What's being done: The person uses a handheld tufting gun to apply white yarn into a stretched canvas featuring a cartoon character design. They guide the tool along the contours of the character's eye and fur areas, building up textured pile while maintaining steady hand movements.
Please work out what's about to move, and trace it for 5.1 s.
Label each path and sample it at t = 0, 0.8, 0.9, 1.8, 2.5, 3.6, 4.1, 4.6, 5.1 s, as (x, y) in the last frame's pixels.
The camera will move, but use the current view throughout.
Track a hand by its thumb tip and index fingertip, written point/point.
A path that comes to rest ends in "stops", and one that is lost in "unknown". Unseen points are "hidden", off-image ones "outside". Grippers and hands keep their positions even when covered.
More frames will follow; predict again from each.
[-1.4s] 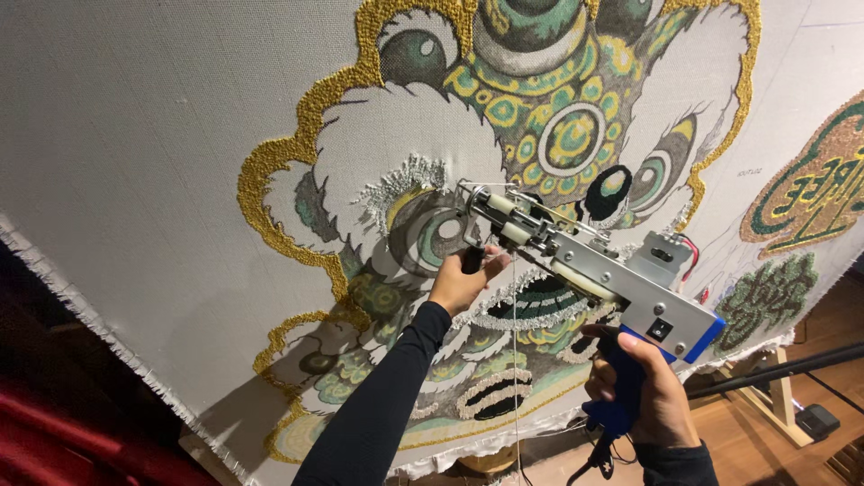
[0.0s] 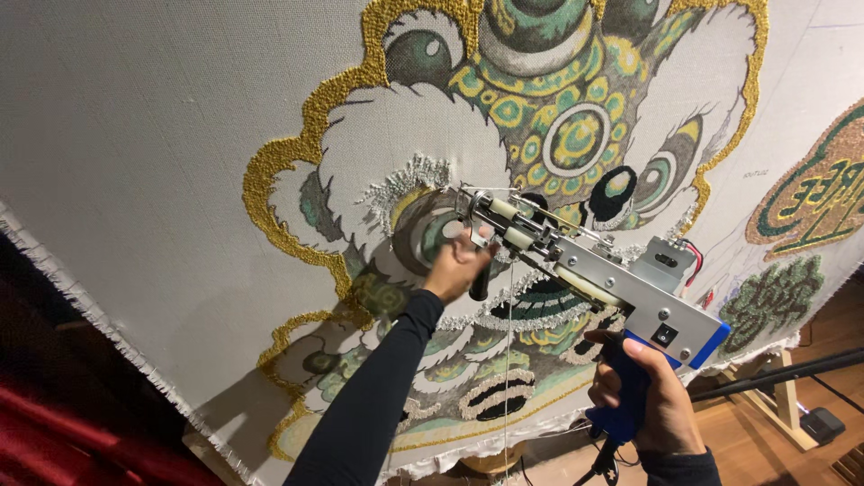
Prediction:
silver and blue tufting gun: (607, 281) (595, 272) (592, 270) (551, 246) (560, 231) (623, 269) (598, 267) (581, 252) (550, 241)
left hand: (491, 246)/(488, 238) (500, 261)/(500, 265) (499, 259)/(500, 263) (446, 234)/(434, 232) (453, 222)/(441, 217) (522, 256)/(526, 256) (507, 261)/(509, 260) (496, 250)/(496, 253) (465, 224)/(464, 235)
right hand: (631, 346)/(589, 338) (617, 333)/(576, 330) (614, 330)/(574, 329) (547, 296)/(539, 310) (559, 284)/(543, 297) (643, 331)/(613, 343) (620, 328)/(584, 327) (593, 310)/(563, 314) (548, 292)/(534, 309)

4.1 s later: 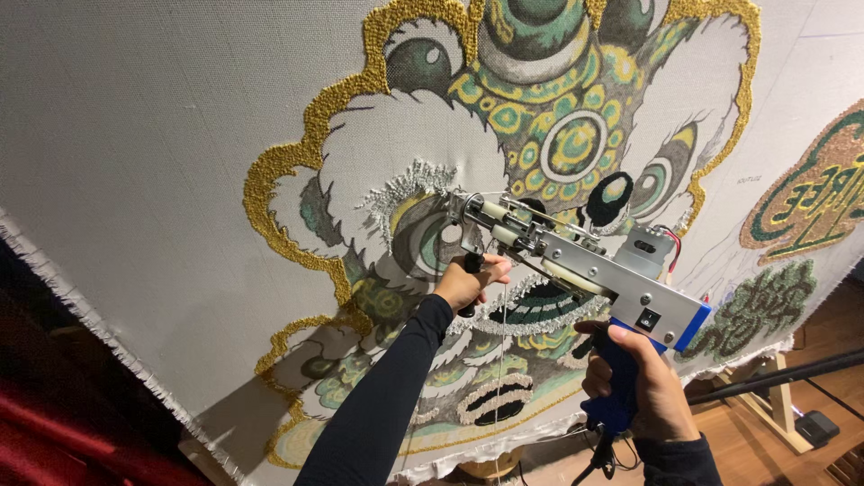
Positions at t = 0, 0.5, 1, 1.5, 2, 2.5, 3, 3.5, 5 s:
silver and blue tufting gun: (595, 271) (579, 256) (547, 245) (566, 236) (622, 260) (622, 271) (600, 268) (565, 248) (632, 260)
left hand: (506, 266)/(507, 265) (494, 254)/(494, 257) (464, 229)/(462, 240) (476, 223)/(472, 230) (520, 247)/(523, 246) (519, 266)/(521, 266) (508, 269)/(508, 266) (483, 247)/(483, 248) (524, 247)/(529, 249)
right hand: (617, 331)/(582, 331) (591, 313)/(561, 317) (547, 296)/(533, 313) (571, 288)/(550, 301) (641, 322)/(601, 319) (645, 334)/(603, 331) (624, 325)/(585, 328) (568, 303)/(548, 305) (656, 325)/(610, 320)

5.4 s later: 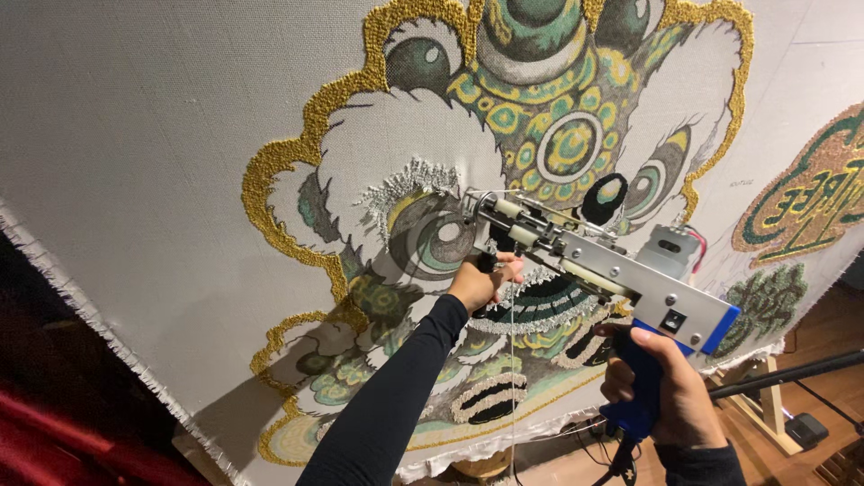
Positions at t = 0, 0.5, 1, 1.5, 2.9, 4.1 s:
silver and blue tufting gun: (616, 270) (597, 265) (554, 250) (558, 242) (638, 260) (585, 262)
left hand: (517, 266)/(517, 263) (508, 262)/(508, 261) (485, 239)/(481, 240) (482, 230)/(478, 235) (527, 251)/(527, 253) (505, 256)/(502, 259)
right hand: (640, 332)/(601, 335) (619, 321)/(581, 323) (551, 301)/(553, 313) (564, 294)/(546, 307) (659, 327)/(617, 320) (604, 320)/(575, 323)

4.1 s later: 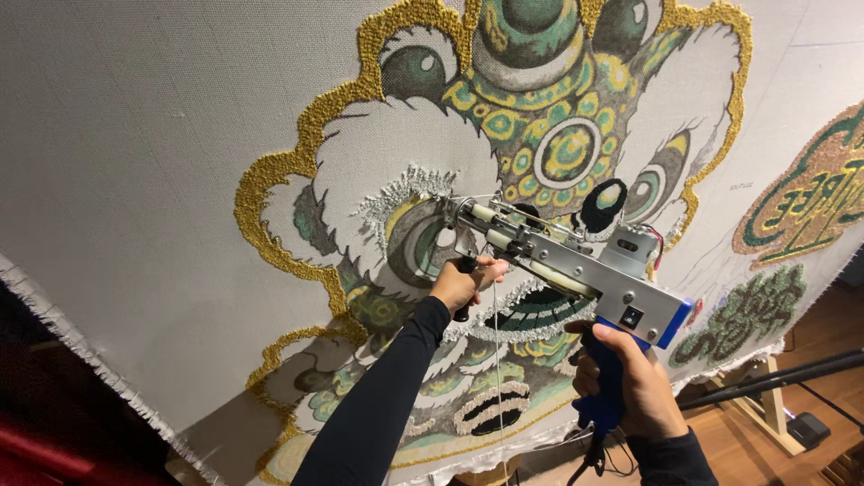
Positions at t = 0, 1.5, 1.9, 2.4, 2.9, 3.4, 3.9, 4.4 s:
silver and blue tufting gun: (582, 271) (599, 266) (641, 280) (603, 281) (588, 268) (552, 255) (559, 253) (576, 247)
left hand: (501, 266)/(499, 269) (512, 254)/(513, 259) (527, 271)/(520, 274) (510, 277)/(511, 279) (506, 268)/(505, 267) (477, 248)/(472, 250) (479, 243)/(478, 245) (496, 238)/(491, 239)
right hand: (603, 331)/(574, 334) (621, 329)/(584, 325) (666, 346)/(619, 341) (632, 338)/(598, 342) (613, 325)/(583, 330) (557, 307)/(541, 323) (568, 305)/(546, 320) (585, 298)/(553, 308)

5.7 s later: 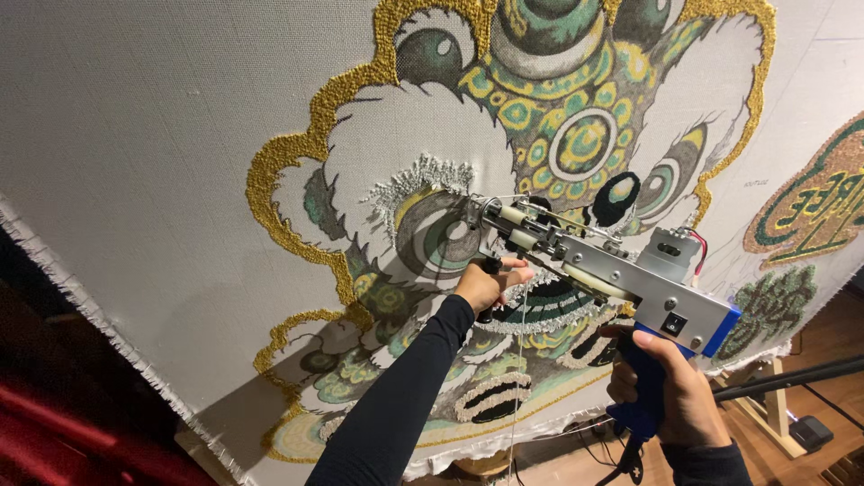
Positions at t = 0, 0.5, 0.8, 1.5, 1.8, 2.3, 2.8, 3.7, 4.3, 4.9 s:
silver and blue tufting gun: (617, 275) (591, 252) (565, 245) (570, 249) (568, 249) (570, 245) (583, 251) (620, 270) (612, 268) (574, 248)
left hand: (529, 272)/(526, 267) (512, 254)/(507, 258) (494, 235)/(488, 248) (496, 236)/(495, 233) (491, 238)/(489, 237) (496, 232)/(488, 230) (506, 236)/(497, 230) (512, 259)/(515, 264) (517, 267)/(516, 265) (496, 237)/(494, 242)
right hand: (642, 335)/(608, 340) (606, 311)/(600, 321) (574, 304)/(579, 281) (578, 302)/(585, 279) (576, 302)/(562, 310) (578, 296)/(555, 307) (595, 304)/(566, 313) (646, 325)/(604, 322) (644, 319)/(603, 320) (590, 298)/(580, 291)

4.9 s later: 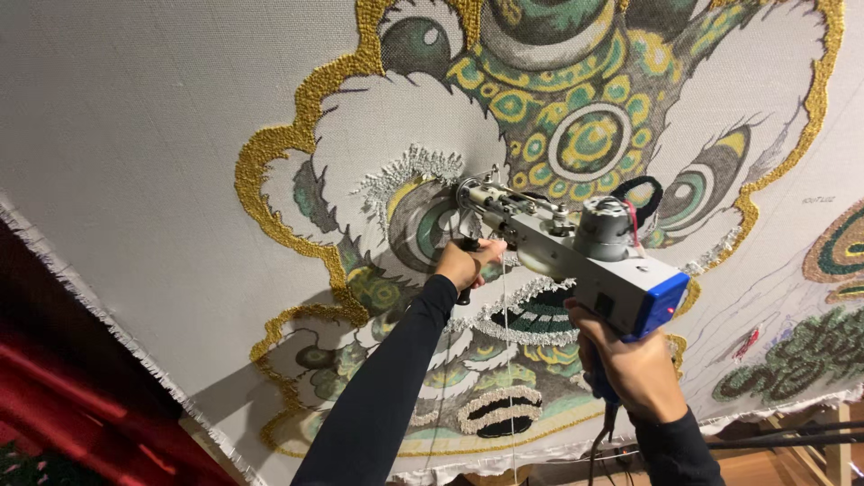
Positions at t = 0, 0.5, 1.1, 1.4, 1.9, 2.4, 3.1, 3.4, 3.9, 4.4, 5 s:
silver and blue tufting gun: (578, 263) (576, 261) (624, 264) (647, 280) (637, 287) (623, 282) (573, 257) (577, 248) (624, 270) (659, 293) (632, 289)
left hand: (501, 246)/(500, 250) (497, 241)/(498, 238) (516, 251)/(522, 252) (523, 263)/(526, 269) (531, 277)/(527, 273) (524, 274)/(522, 273) (493, 240)/(494, 240) (496, 231)/(493, 231) (521, 253)/(522, 253) (539, 274)/(538, 274) (528, 280)/(526, 277)
right hand: (581, 320)/(573, 312) (573, 321)/(577, 345) (647, 323)/(602, 315) (675, 343)/(623, 331) (666, 351)/(618, 342) (649, 339)/(604, 334) (579, 311)/(570, 325) (582, 303)/(570, 317) (646, 333)/(600, 322) (688, 363)/(634, 348) (659, 351)/(614, 347)

